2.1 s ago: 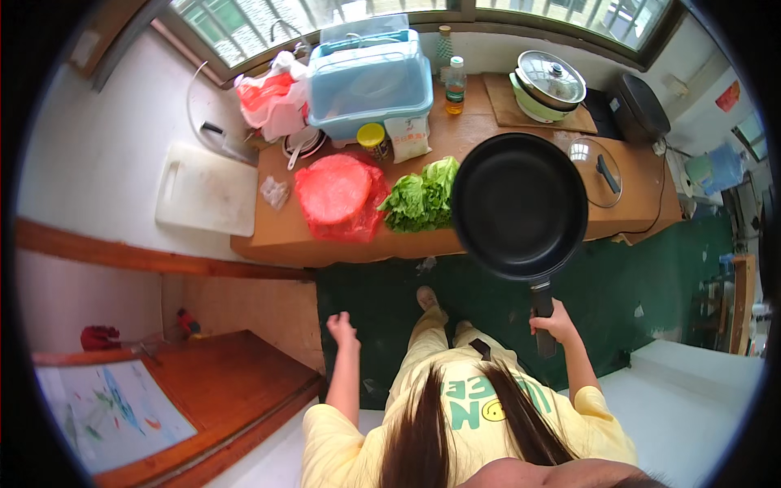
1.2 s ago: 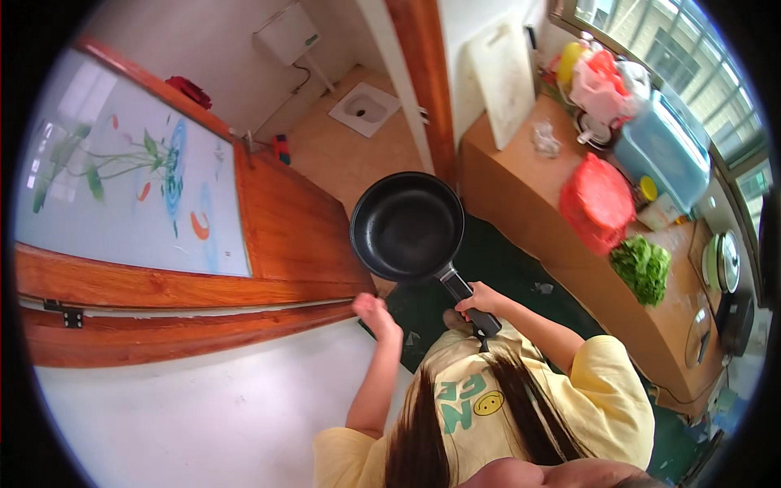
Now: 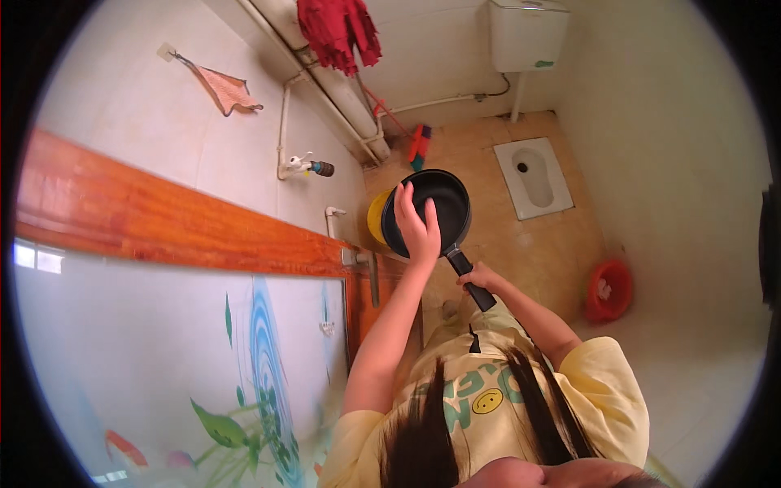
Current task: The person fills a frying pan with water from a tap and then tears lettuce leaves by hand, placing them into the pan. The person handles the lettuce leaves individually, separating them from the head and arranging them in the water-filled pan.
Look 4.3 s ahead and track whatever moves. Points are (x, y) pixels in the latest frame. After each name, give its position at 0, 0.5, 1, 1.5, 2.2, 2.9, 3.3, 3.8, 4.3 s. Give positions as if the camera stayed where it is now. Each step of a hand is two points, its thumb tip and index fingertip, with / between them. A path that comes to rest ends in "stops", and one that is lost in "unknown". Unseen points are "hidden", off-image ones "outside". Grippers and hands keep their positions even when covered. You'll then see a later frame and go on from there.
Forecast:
black frying pan: (430, 213) (366, 186) (356, 184) (358, 181) (358, 177) (356, 183) stops
wooden door with painted glass panel: (244, 354) (244, 354) (244, 354) (244, 354) (244, 354) (230, 381) (251, 390) (249, 398) (249, 398)
left hand: (431, 202)/(409, 185) (311, 172)/(301, 170) (302, 164)/(301, 180) (302, 162)/(300, 177) (301, 162)/(285, 169) (368, 304)/(355, 308) (388, 330)/(375, 333) (477, 367)/(475, 373) (434, 293)/(428, 298)
right hand: (458, 283)/(465, 281) (427, 223)/(430, 220) (424, 207)/(425, 203) (423, 207)/(424, 205) (426, 203)/(428, 198) (423, 201)/(424, 197) (423, 203)/(425, 201) (426, 199)/(427, 196) (423, 187)/(424, 187)

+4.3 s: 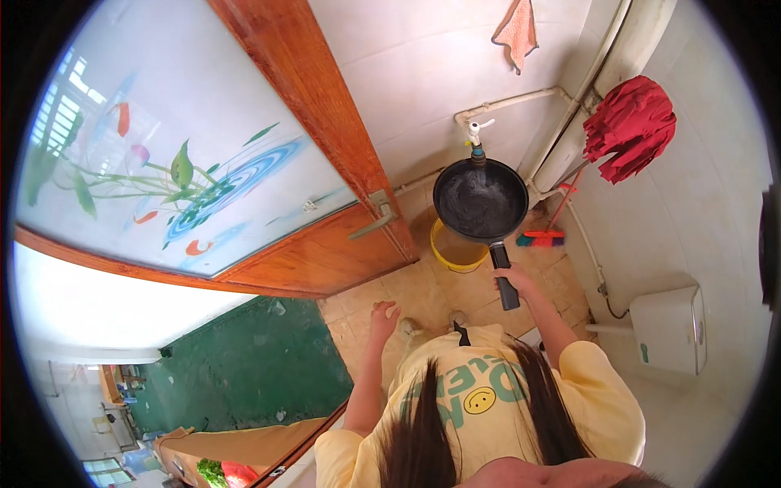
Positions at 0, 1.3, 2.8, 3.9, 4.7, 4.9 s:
wooden door with painted glass panel: (232, 195) (232, 194) (254, 175) stops
left hand: (398, 309)/(393, 304) (360, 225)/(376, 228) (472, 238)/(475, 244) (465, 233)/(464, 241) (457, 234)/(459, 242) (455, 238)/(456, 247)
right hand: (495, 272)/(496, 271) (506, 270)/(509, 268) (474, 278)/(477, 277) (520, 199)/(523, 197) (485, 146)/(482, 129) (485, 150)/(480, 128)

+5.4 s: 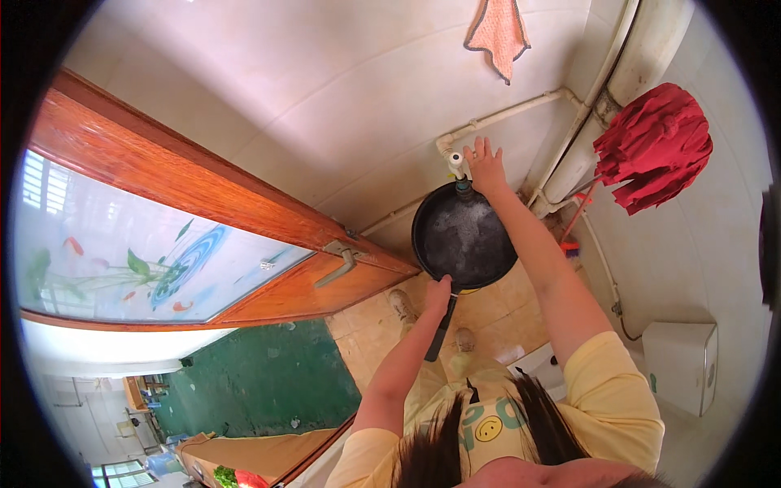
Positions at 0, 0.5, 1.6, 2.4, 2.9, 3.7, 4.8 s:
black frying pan: (465, 234) (459, 233) (460, 232) (461, 236) (464, 235) (443, 289) (252, 396)
wooden door with painted glass panel: (195, 256) (195, 256) (195, 256) (195, 256) (195, 256) (218, 272) (234, 276)
white tap with lever handle: (458, 160) (456, 163) (457, 166) (460, 163) (463, 161) (430, 174) hidden
left hand: (446, 277)/(446, 285) (445, 272)/(445, 279) (445, 273)/(443, 278) (447, 273)/(444, 282) (451, 271)/(446, 281) (431, 324)/(428, 331) (281, 413)/(293, 415)
right hand: (477, 175)/(468, 147) (474, 176)/(467, 150) (475, 182)/(471, 158) (477, 178)/(475, 154) (477, 179)/(480, 152) (358, 272)/(376, 266) (367, 308)/(377, 318)

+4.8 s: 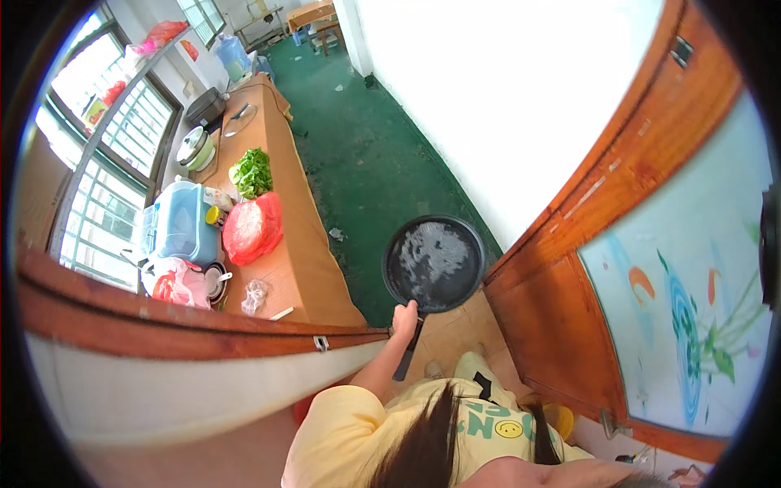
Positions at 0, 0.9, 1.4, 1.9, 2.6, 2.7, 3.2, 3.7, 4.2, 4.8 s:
black frying pan: (433, 264) (311, 143) (274, 125) (249, 135) (243, 145) (244, 146) (235, 135) stops
large head of lettuce: (253, 166) (253, 166) (253, 166) (253, 166) (253, 166) (253, 166) (255, 185) (234, 140) (247, 136) (246, 125)
left hand: (413, 301)/(409, 311) (309, 167)/(311, 180) (282, 136)/(286, 147) (263, 136)/(268, 144) (262, 140)/(271, 143) (244, 151)/(248, 157) (243, 184)/(235, 194) (225, 142)/(217, 149) (233, 141)/(231, 144) (228, 136)/(226, 141)
right hand: (548, 395)/(536, 402) (333, 137)/(339, 147) (298, 113)/(301, 116) (270, 118)/(272, 120) (257, 124)/(259, 127) (255, 123)/(259, 127) (250, 115)/(250, 116) (227, 128)/(221, 142) (239, 129)/(235, 134) (238, 118)/(232, 130)

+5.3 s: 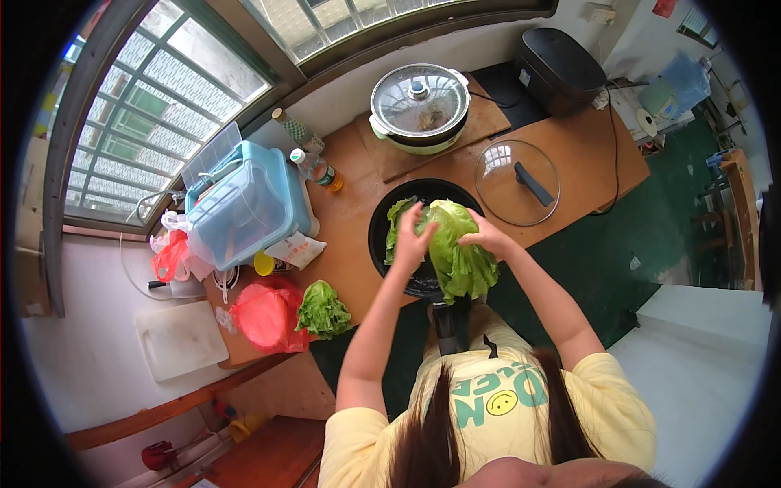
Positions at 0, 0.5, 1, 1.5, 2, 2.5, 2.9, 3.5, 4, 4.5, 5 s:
large head of lettuce: (458, 246) (432, 251) (416, 262) (392, 264) (415, 260) (396, 262) (378, 258) (435, 247) (440, 238) (427, 249) (421, 253)
lettuce leaf: hidden hidden (451, 272) (440, 233) (448, 219) hidden hidden hidden hidden hidden hidden
left hand: (435, 225)/(420, 203) (426, 236)/(408, 222) (421, 241)/(408, 221) (379, 231)/(378, 225) (395, 231)/(397, 229) (401, 234)/(399, 236) (373, 229)/(376, 229) (392, 238)/(390, 241) (417, 215)/(405, 209) (419, 236)/(418, 227) (399, 245)/(398, 236)
right hand: (460, 240)/(454, 212) (428, 222)/(437, 215) (427, 229)/(429, 226) (437, 203)/(438, 193) (415, 232)/(410, 222) (436, 228)/(434, 222) (434, 232)/(433, 200) (428, 249)/(416, 224) (442, 224)/(445, 207) (434, 228)/(431, 222) (441, 227)/(432, 223)

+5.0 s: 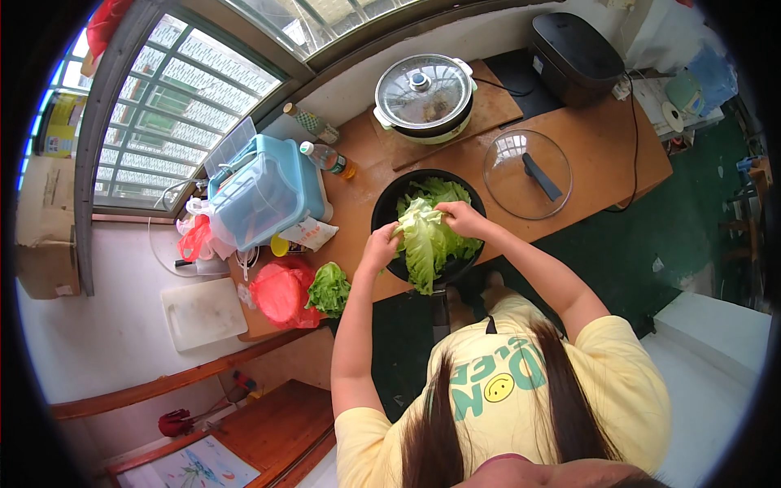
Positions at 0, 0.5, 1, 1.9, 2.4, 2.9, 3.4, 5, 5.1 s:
large head of lettuce: (422, 242) (389, 243) (421, 238) (431, 234) (413, 242) (431, 221) (431, 231) stops
left hand: (402, 233)/(401, 224) (373, 233)/(379, 226) (402, 230)/(402, 228) (417, 220)/(417, 212) (399, 238)/(398, 217) (423, 215)/(418, 205) (433, 214)/(419, 207) (407, 219)/(406, 213) (408, 225)/(407, 219)
right hand: (443, 217)/(434, 212) (455, 208)/(451, 192) (425, 237)/(414, 211) (436, 209)/(430, 206) (441, 216)/(433, 196) (428, 209)/(431, 197) (436, 212)/(431, 199) (433, 206)/(428, 205) (436, 211)/(433, 208)

